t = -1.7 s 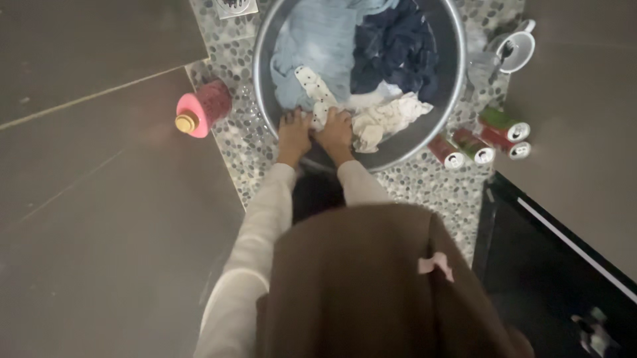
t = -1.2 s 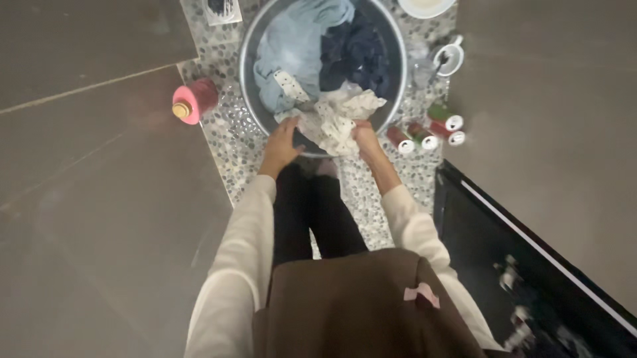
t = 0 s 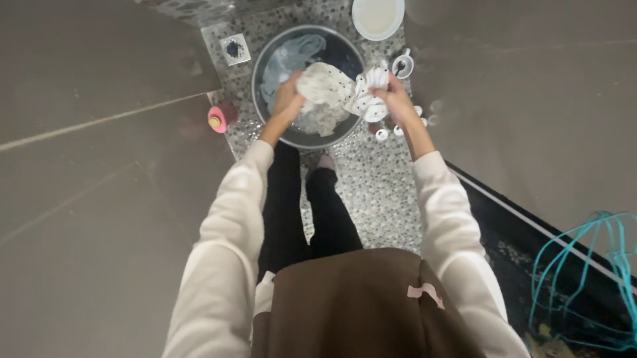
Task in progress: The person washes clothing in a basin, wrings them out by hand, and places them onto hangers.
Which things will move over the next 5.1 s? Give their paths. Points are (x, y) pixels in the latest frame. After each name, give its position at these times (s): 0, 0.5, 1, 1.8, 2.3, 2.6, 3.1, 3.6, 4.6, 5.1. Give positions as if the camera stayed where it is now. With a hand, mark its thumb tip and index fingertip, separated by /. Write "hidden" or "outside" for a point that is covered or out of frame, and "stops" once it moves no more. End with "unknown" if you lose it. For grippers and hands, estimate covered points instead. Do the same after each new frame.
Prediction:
white polka-dot garment: (336, 93) (339, 87) (325, 66) (356, 21) (342, 34) (346, 23) (342, 9) (353, 16) (338, 21) (359, 24)
left hand: (305, 85)/(305, 71) (281, 83)/(278, 74) (328, 93)/(318, 63) (369, 25)/(359, 24) (336, 20)/(327, 33) (316, 27)/(322, 14) (327, 14)/outside (341, 27)/(355, 8) outside (326, 36)/(317, 19)
right hand: (371, 90)/(372, 74) (377, 92)/(365, 76) (326, 79)/(322, 49) outside (362, 34)/(356, 34) (372, 22)/(372, 15) (367, 18)/(365, 13) (358, 32)/(377, 9) (344, 2)/outside outside

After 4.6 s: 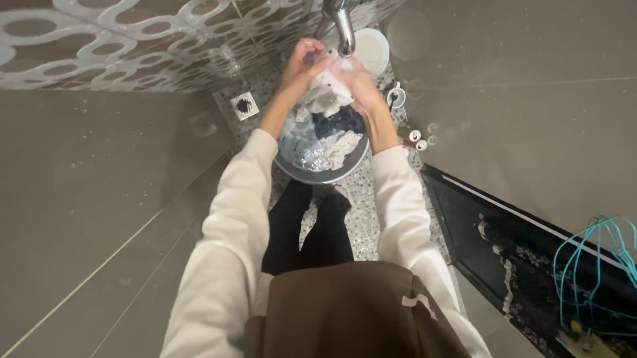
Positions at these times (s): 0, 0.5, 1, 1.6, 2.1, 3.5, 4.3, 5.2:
white polka-dot garment: (330, 86) (351, 83) (407, 81) (406, 82) (340, 73) (337, 77) (350, 75) (356, 79)
left hand: (328, 60)/(323, 50) (321, 94)/(311, 78) (331, 95)/(336, 75) (332, 76)/(328, 66) (308, 73)/(311, 64) (340, 88)/(331, 78) (339, 84)/(335, 59) (355, 94)/(356, 65)
right hand: (334, 67)/(330, 60) (383, 57)/(380, 40) (468, 63)/(458, 46) (463, 70)/(456, 52) (373, 63)/(368, 42) (345, 41)/(335, 46) (399, 37)/(388, 64) (349, 105)/(365, 57)

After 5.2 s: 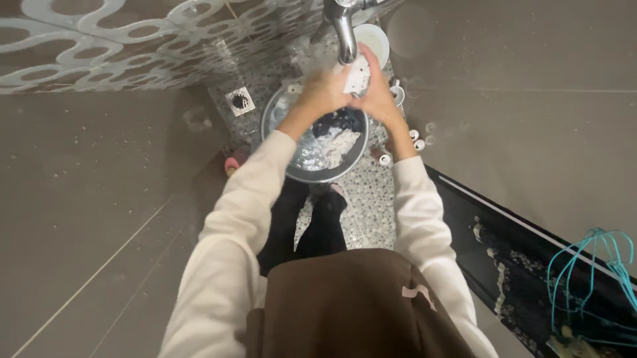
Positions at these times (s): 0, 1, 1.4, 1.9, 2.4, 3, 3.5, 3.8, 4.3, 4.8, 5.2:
white polka-dot garment: (352, 77) (343, 91) (339, 102) (334, 76) (335, 111) (329, 79) (336, 76) (345, 65) (360, 64) (361, 66) (339, 66)
left hand: (351, 92)/(353, 62) (343, 119)/(351, 90) (333, 106)/(355, 103) (347, 92)/(338, 89) (334, 122)/(349, 121) (343, 93)/(337, 80) (348, 92)/(346, 79) (357, 86)/(347, 65) (368, 85)/(358, 56) (361, 88)/(350, 52) (347, 87)/(339, 62)
right hand: (344, 103)/(362, 54) (384, 82)/(370, 62) (373, 64)/(343, 29) (326, 51)/(345, 30) (359, 89)/(332, 58) (321, 64)/(332, 49) (331, 118)/(347, 66) (318, 102)/(323, 84) (331, 97)/(323, 86) (337, 83)/(317, 73) (346, 80)/(346, 72)

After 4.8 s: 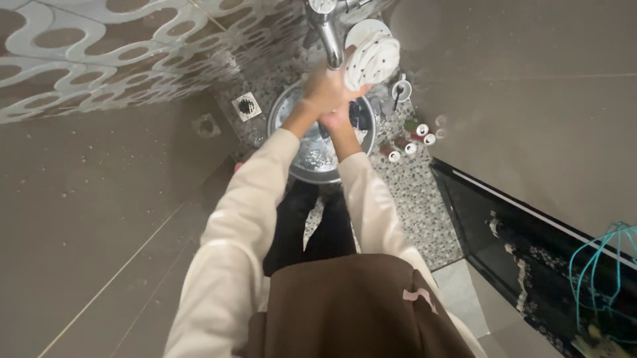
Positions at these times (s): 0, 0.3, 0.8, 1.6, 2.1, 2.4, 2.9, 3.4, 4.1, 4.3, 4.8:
white polka-dot garment: (368, 63) (344, 63) (341, 99) (406, 213) (432, 196) (371, 169) (320, 117) (409, 213) (456, 257) (450, 238) (458, 311)
chrome faucet handle: (321, 4) (321, 4) hidden hidden hidden hidden outside (348, 25) hidden hidden hidden
left hand: (368, 88)/(356, 50) (353, 87)/(344, 61) (347, 121)/(342, 93) (412, 222)/(423, 204) (423, 208)/(417, 180) (383, 180)/(374, 148) (338, 135)/(326, 112) (391, 215)/(416, 212) (449, 268)/(450, 238) (442, 241)/(439, 223) (441, 330)/(458, 321)
right hand: (344, 80)/(323, 71) (353, 76)/(353, 68) (363, 20)/(380, 4) (419, 198)/(426, 189) (433, 190)/(440, 192) (383, 131)/(406, 112) (327, 22)/(339, 4) (462, 228)/(441, 182) (466, 257)/(474, 255) (464, 244)/(474, 244) outside/(549, 332)

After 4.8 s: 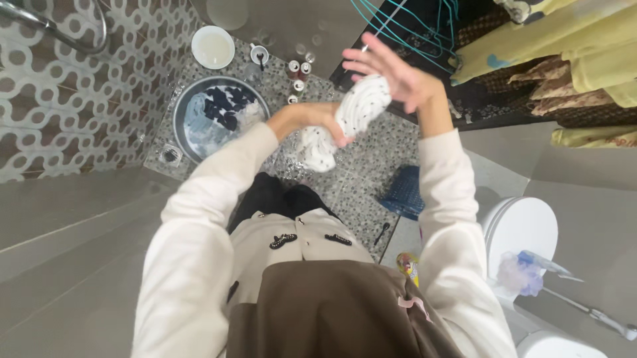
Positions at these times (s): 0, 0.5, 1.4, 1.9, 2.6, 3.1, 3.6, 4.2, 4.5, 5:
white polka-dot garment: (346, 119) (348, 145) (357, 94) (358, 99) (350, 105) (375, 109) (378, 104) (347, 110) (346, 143) (339, 126)
left hand: (341, 145)/(362, 131) (357, 161)/(368, 152) (361, 105)/(350, 77) (372, 122)/(376, 111) (341, 98)/(364, 106) (338, 120)/(357, 122) (341, 114)/(352, 120) (331, 111)/(355, 122) (327, 143)/(348, 164) (346, 148)/(349, 123)
right hand: (403, 117)/(359, 45) (374, 117)/(377, 127) (381, 85)/(379, 77) (357, 120)/(367, 111) (327, 146)/(325, 131) (337, 117)/(347, 112) (350, 117)/(361, 109) (371, 130)/(403, 121) (366, 114)/(374, 115) (370, 127)/(370, 119)

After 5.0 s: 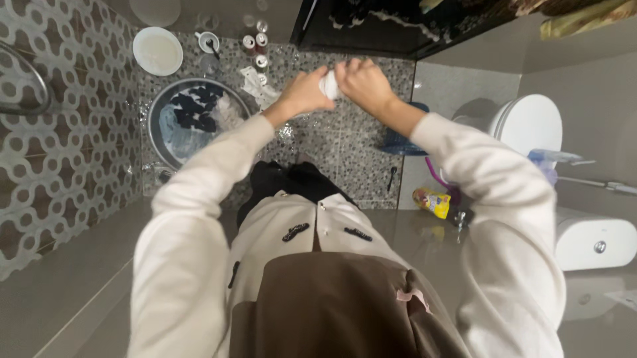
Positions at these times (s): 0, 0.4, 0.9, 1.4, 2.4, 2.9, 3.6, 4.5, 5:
white polka-dot garment: (317, 87) (318, 76) (315, 83) (330, 146) (320, 44) (355, 56) (319, 72) (314, 66) (304, 55)
left hand: (332, 109)/(327, 79) (326, 88)/(319, 65) (327, 82)/(329, 67) (335, 131)/(344, 149) (328, 57)/(311, 33) (355, 81)/(350, 62) (326, 67)/(327, 76) (329, 86)/(328, 74) (318, 70)/(315, 63)
right hand: (351, 77)/(349, 68) (338, 77)/(339, 67) (373, 100)/(383, 26) (383, 119)/(371, 108) (315, 15)/(320, 15) (316, 100)/(324, 82) (316, 123)/(293, 112) (366, 67)/(363, 86) (338, 77)/(336, 76)

